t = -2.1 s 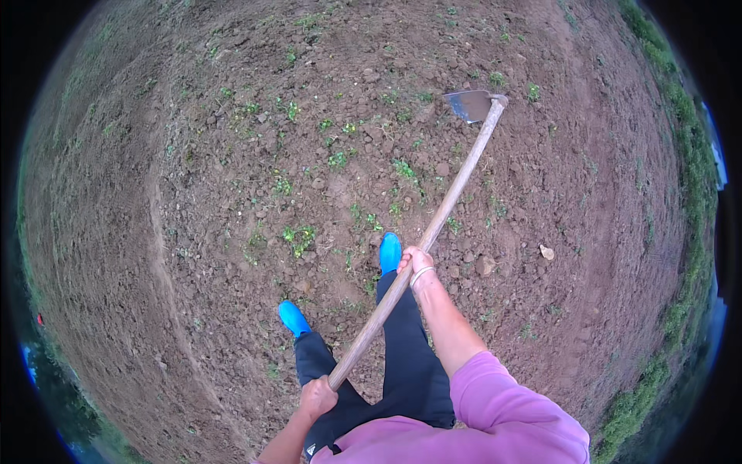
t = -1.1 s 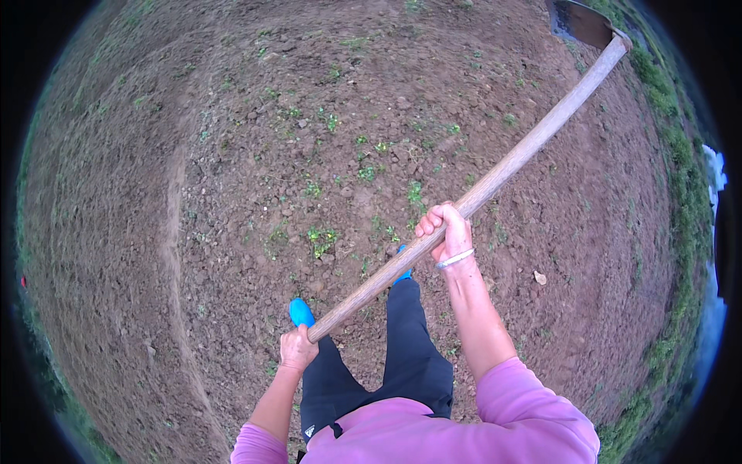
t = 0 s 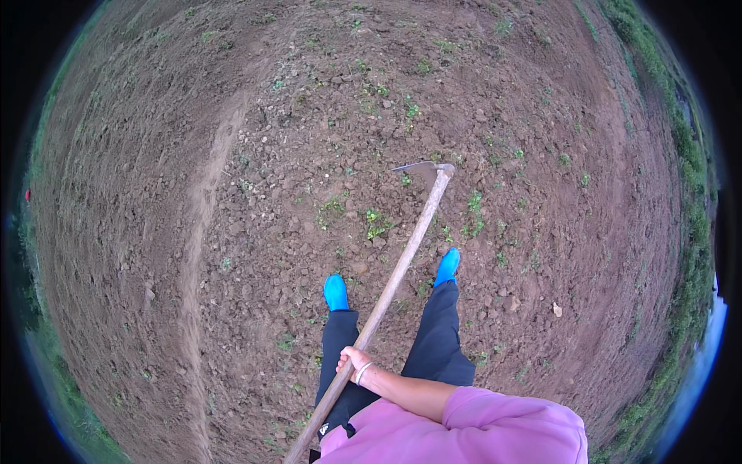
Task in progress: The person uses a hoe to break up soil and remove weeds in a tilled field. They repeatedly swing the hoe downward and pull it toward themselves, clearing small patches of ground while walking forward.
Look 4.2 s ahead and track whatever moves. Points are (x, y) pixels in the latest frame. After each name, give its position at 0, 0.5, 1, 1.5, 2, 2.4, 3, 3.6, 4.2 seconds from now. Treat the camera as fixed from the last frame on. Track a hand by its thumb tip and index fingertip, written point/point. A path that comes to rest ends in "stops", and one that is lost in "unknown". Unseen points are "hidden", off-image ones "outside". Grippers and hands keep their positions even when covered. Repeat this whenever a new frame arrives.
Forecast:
long wooden-handled hoe: (385, 299) (428, 213) (333, 200) (324, 201) (290, 281) (254, 118) (260, 187) (283, 246) (267, 181)
left hand: outside (288, 374)/(283, 369) (271, 363)/(269, 359) (261, 370)/(261, 367) (223, 427)/(219, 423) (213, 309)/(211, 305) (258, 356)/(257, 354) (228, 427)/(223, 425) (261, 346)/(260, 344)
right hand: (340, 351)/(345, 354) (375, 247)/(378, 256) (318, 224)/(315, 224) (314, 217)/(316, 219) (249, 331)/(250, 335) (234, 145)/(233, 150) (261, 204)/(260, 206) (241, 308)/(244, 313) (261, 200)/(261, 201)

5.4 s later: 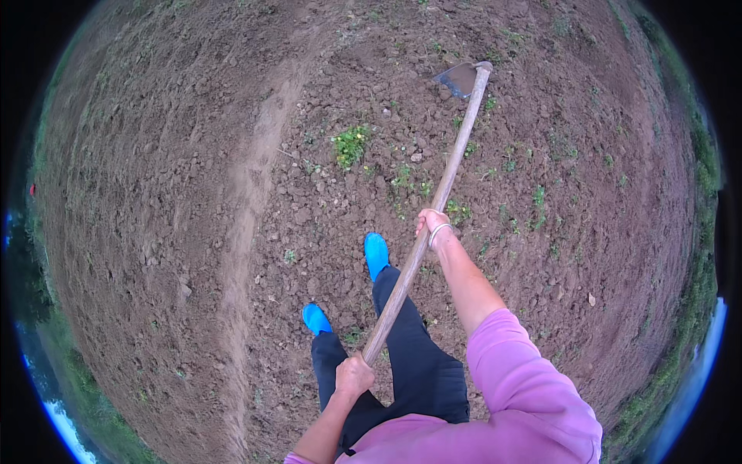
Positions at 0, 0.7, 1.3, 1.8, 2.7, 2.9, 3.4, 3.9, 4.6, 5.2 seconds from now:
long wooden-handled hoe: (442, 197) (423, 254) (342, 298) (404, 270) (464, 336) (460, 382) (420, 435) outside outside outside
left hand: (365, 370)/(359, 365) (313, 421)/(304, 420) outside (305, 447)/(298, 443) (248, 430)/(239, 426) (252, 433)/(232, 424) outside outside outside outside
right hand: (420, 216)/(421, 220) (365, 318)/(370, 324) (324, 340)/(325, 343) (366, 299)/(375, 309) (432, 323)/(434, 334) (476, 332)/(475, 342) (447, 388)/(440, 387) (457, 418)/(453, 422) (505, 444)/(492, 446) outside

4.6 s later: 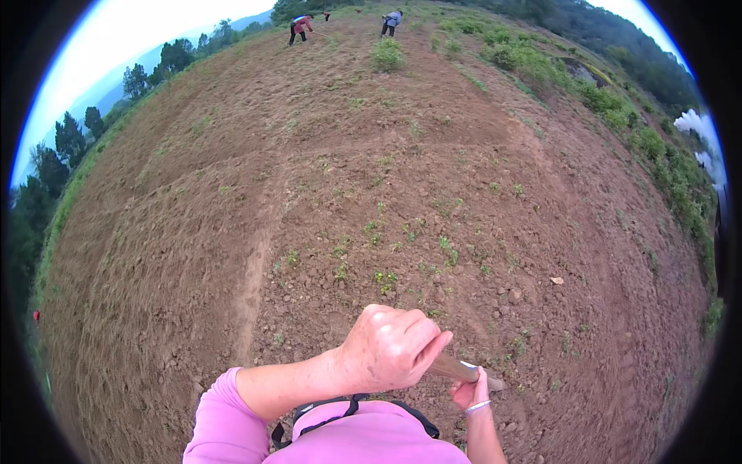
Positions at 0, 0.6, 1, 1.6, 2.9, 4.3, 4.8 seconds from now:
long wooden-handled hoe: (458, 369) (500, 359) (511, 381) (438, 415) (483, 434) (556, 336) (620, 289)
left hand: (438, 337)/(421, 343) (497, 297)/(485, 310) (459, 339)/(450, 351) (365, 454)/(333, 433) (449, 430)/(460, 407) (518, 260)/(511, 260) (555, 325)/(547, 323)
right hand: (480, 366)/(465, 373) (517, 364)/(503, 385) (628, 421)/outside (478, 393)/(464, 404) (494, 431)/(492, 435) (546, 362)/(549, 363) (614, 286)/(614, 290)

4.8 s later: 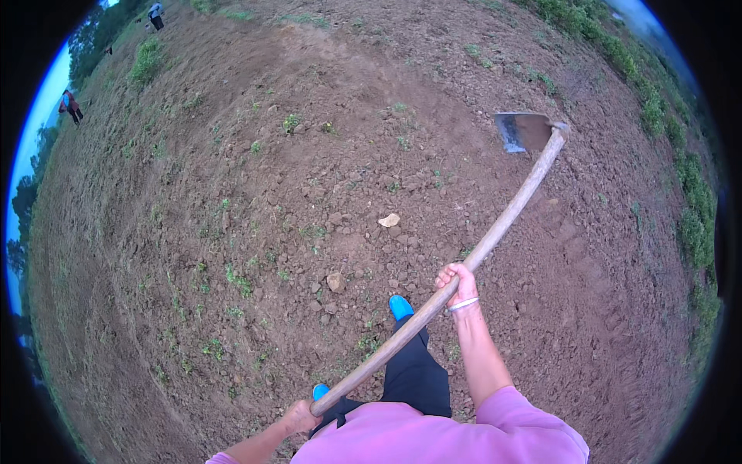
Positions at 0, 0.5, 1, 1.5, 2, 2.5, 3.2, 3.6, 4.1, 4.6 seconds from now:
long wooden-handled hoe: (470, 264) (459, 178) (454, 269) (455, 183) (414, 237) (414, 293) (360, 287) (383, 340) (317, 253) (345, 365)
left hand: (321, 418)/(316, 411) (461, 247)/(457, 251) (383, 449)/(366, 448) (391, 352)/(384, 350) (395, 410)/(388, 412) outside (349, 448)/(345, 447) outside (323, 421)/(320, 420) outside
right hand: (452, 264)/(455, 271) (443, 195)/(444, 198) (441, 274)/(442, 282) (439, 188)/(442, 194) (403, 257)/(404, 259) (387, 328)/(390, 331) (353, 308)/(354, 311) (363, 382)/(366, 385) (311, 273)/(311, 277) (335, 408)/(338, 411)

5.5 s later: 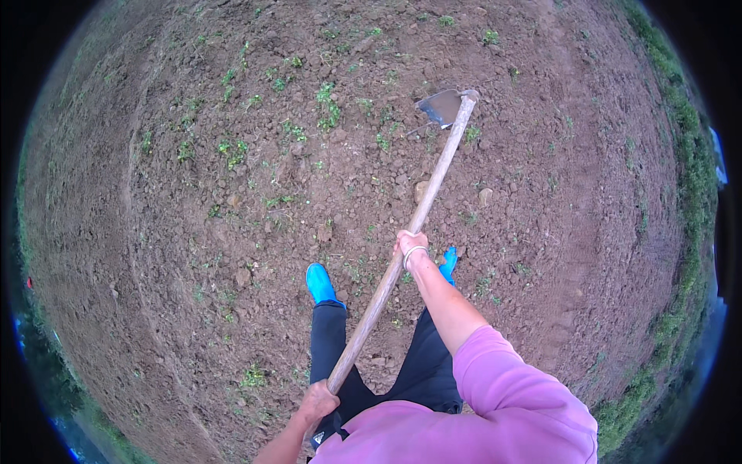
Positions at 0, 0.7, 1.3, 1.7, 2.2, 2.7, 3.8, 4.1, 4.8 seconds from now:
long wooden-handled hoe: (417, 220) (387, 260) (377, 265) (327, 296) (300, 279) (314, 190) (228, 257) (278, 169) (244, 273)
left hand: (330, 399)/(325, 392) (274, 422)/(270, 414) (291, 422)/(290, 413) (222, 427)/(226, 421) (194, 395)/(198, 390) (170, 307)/(169, 301) (135, 358)/(136, 352) (162, 298)/(163, 291) (131, 381)/(131, 375)
right hand: (398, 237)/(397, 240) (357, 283)/(358, 288) (354, 292)/(362, 293) (309, 304)/(311, 308) (333, 238)/(335, 244) (295, 177)/(298, 191) (205, 264)/(203, 267) (264, 170)/(265, 175) (202, 291)/(200, 294)

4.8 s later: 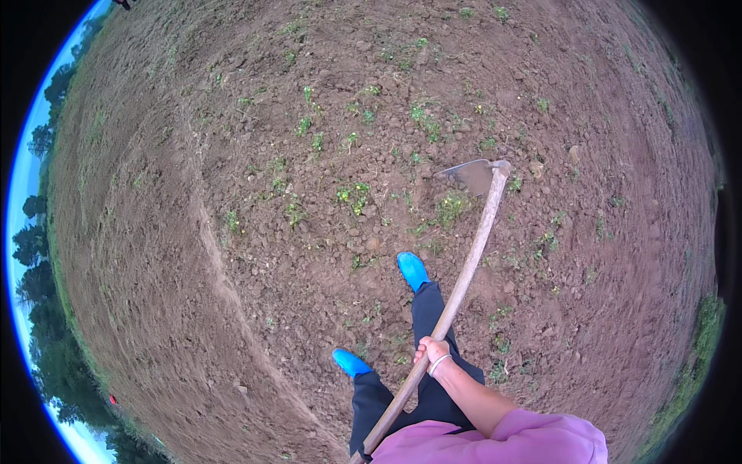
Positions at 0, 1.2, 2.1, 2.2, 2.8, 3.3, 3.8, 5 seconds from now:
long wooden-handled hoe: (456, 299) (437, 305) (404, 234) (409, 263) (403, 305) (341, 266) (385, 335) (381, 330)
left hand: outside outside (389, 410)/(385, 407) (383, 436)/(378, 433) (361, 463)/(355, 462) (358, 422)/(356, 421) outside outside
right hand: (421, 338)/(422, 341) (409, 335)/(415, 339) (398, 245)/(398, 248) (399, 278)/(399, 280) (374, 347)/(378, 350) (343, 269)/(345, 272) (366, 384)/(370, 386) (364, 386)/(368, 388)

